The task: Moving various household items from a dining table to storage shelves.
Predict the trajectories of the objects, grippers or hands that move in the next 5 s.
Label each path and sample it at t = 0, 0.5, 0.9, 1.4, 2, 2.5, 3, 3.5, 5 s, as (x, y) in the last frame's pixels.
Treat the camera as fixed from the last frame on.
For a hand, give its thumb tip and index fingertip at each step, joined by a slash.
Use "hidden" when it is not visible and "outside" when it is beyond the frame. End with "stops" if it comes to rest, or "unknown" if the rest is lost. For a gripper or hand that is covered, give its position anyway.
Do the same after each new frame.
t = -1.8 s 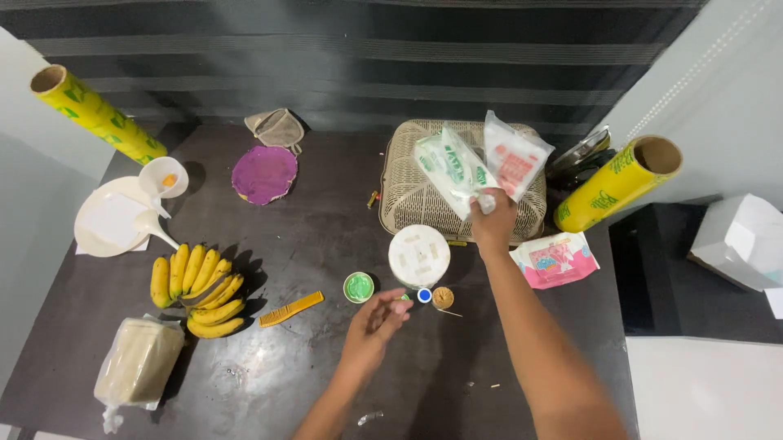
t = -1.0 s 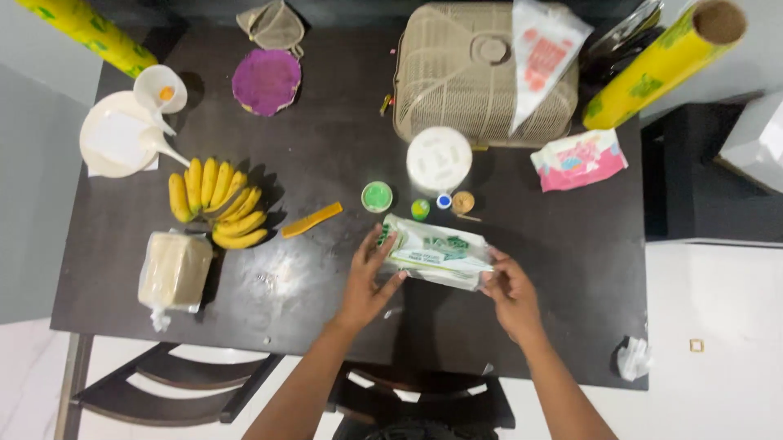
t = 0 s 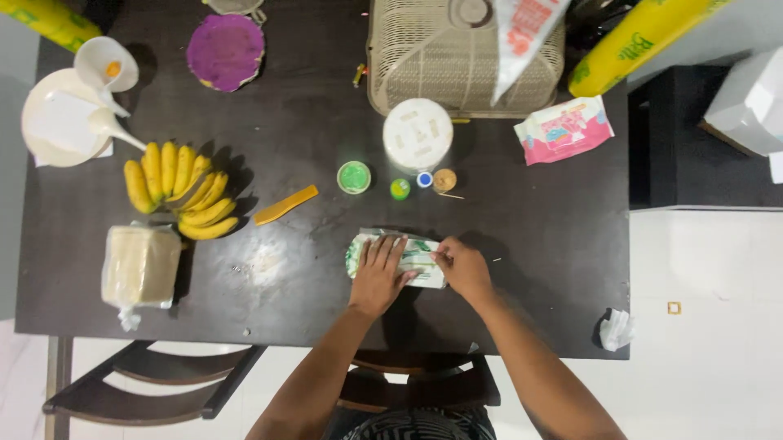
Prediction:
white and green wipes pack: (399, 259) (404, 264) (404, 265) (406, 269) (376, 244) (387, 243) (398, 243) (409, 243) outside
pink and white wipes pack: (564, 131) (564, 131) (555, 141) (491, 228) (394, 275) (400, 270) (401, 270) (406, 272) outside
left hand: (412, 271)/(404, 238) (409, 265)/(404, 256) (413, 263)/(402, 261) (398, 254)/(394, 247) (370, 270)/(355, 244) (355, 249)/(357, 260) (363, 245)/(366, 255) (359, 245)/(355, 251) outside
right hand: (433, 254)/(443, 252) (546, 151)/(536, 164) (530, 166)/(529, 165) (509, 256)/(515, 241) (421, 253)/(417, 243) (449, 256)/(455, 259) (450, 251)/(453, 254) (460, 260)/(466, 259) outside

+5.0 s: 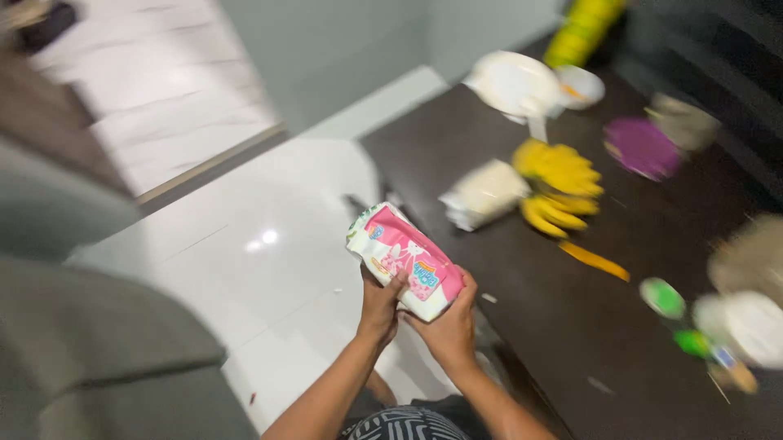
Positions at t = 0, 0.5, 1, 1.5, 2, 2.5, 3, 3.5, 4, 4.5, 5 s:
pink and white wipes pack: (407, 262) (162, 206) (52, 41) outside outside outside outside outside outside outside outside
left hand: (403, 272)/(385, 248) (163, 211)/(171, 206) (45, 65)/(84, 74) outside outside outside outside outside outside outside outside
right hand: (398, 311)/(458, 269) (218, 177)/(227, 178) (69, 41)/(92, 50) outside outside outside outside outside outside outside outside

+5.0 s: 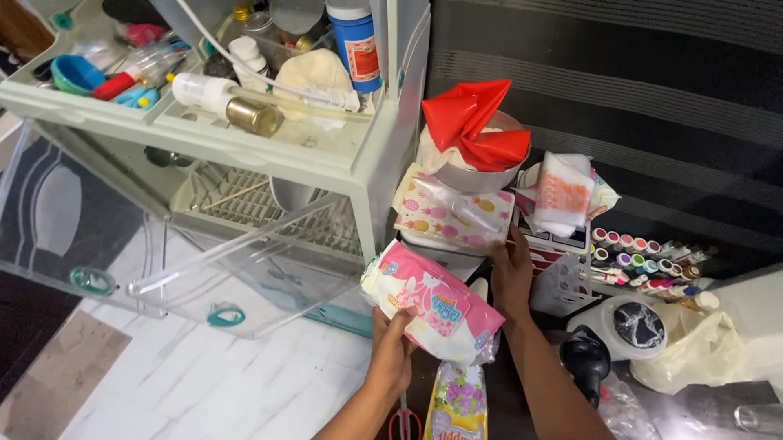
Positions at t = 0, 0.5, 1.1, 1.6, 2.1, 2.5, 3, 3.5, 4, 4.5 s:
pink and white wipes pack: (433, 303) (445, 286) (457, 208) (452, 202) (451, 201) (451, 201) hidden hidden hidden hidden
flat pineapple-print packet: (453, 211) (454, 208) (519, 169) (509, 152) (451, 172) (457, 179) hidden hidden hidden hidden
left hand: (409, 311)/(399, 295) (424, 292)/(412, 279) (443, 217)/(420, 211) (450, 206)/(385, 223) (442, 252)/(388, 241) (455, 309)/(449, 320) outside outside unknown
right hand: (497, 246)/(505, 226) (504, 236)/(511, 223) (549, 205)/(542, 192) (536, 184)/(537, 169) (520, 215)/(512, 171) (580, 324)/(575, 294) outside unknown

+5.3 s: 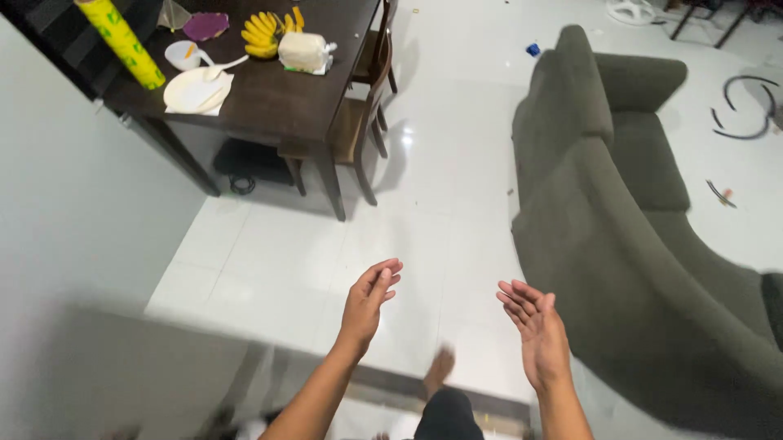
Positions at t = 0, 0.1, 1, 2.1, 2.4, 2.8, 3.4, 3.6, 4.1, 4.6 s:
round purple pot holder: (206, 26) (206, 26) (206, 26) (206, 26) (206, 26) (206, 26) (212, 21) outside outside outside
gray oval pot holder: (172, 15) (172, 15) (172, 15) (172, 15) (172, 15) (172, 15) (172, 15) (172, 15) (172, 15) (194, 11)
left hand: (386, 270)/(396, 262) (398, 230)/(406, 226) (386, 9)/(391, 17) outside outside outside outside/(256, 3) outside/(243, 3) outside outside/(236, 6)
right hand: (553, 294)/(515, 285) (551, 238)/(516, 239) outside/(454, 4) outside outside outside/(247, 4) (227, 16)/(225, 20) outside (229, 12)/(222, 10) (229, 24)/(219, 18)

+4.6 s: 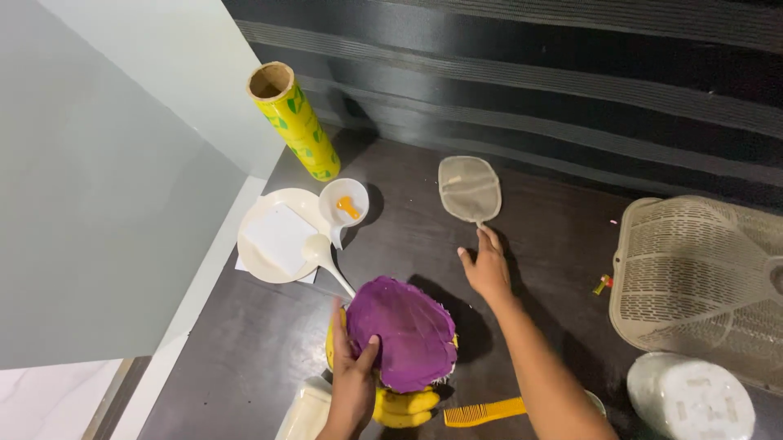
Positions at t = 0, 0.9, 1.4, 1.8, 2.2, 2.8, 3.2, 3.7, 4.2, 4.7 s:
round purple pot holder: (401, 334) outside outside outside outside outside outside outside outside outside
gray oval pot holder: (470, 188) outside outside outside outside outside outside outside outside hidden
left hand: (376, 336)/(353, 298) outside outside outside outside outside outside outside outside outside
right hand: (461, 249)/(482, 228) outside outside outside outside outside outside outside outside outside

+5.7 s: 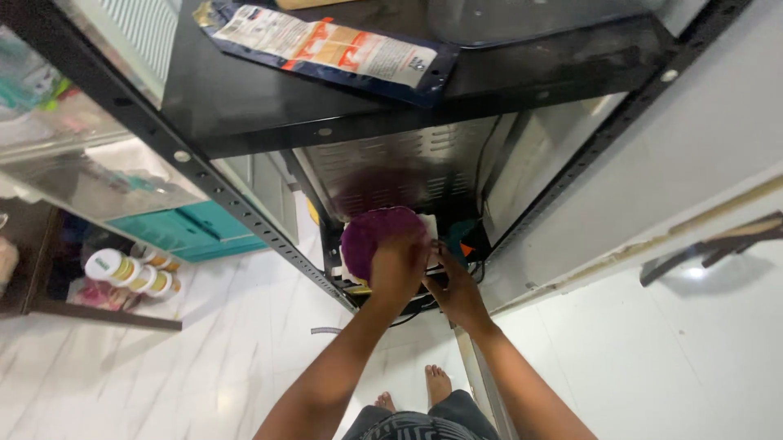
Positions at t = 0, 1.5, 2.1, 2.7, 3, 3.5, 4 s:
left hand: (427, 243)/(426, 236) (485, 286)/(486, 280) (738, 317)/(735, 313) outside outside outside outside
right hand: (420, 278)/(426, 246) (541, 342)/(533, 332) outside outside outside outside outside

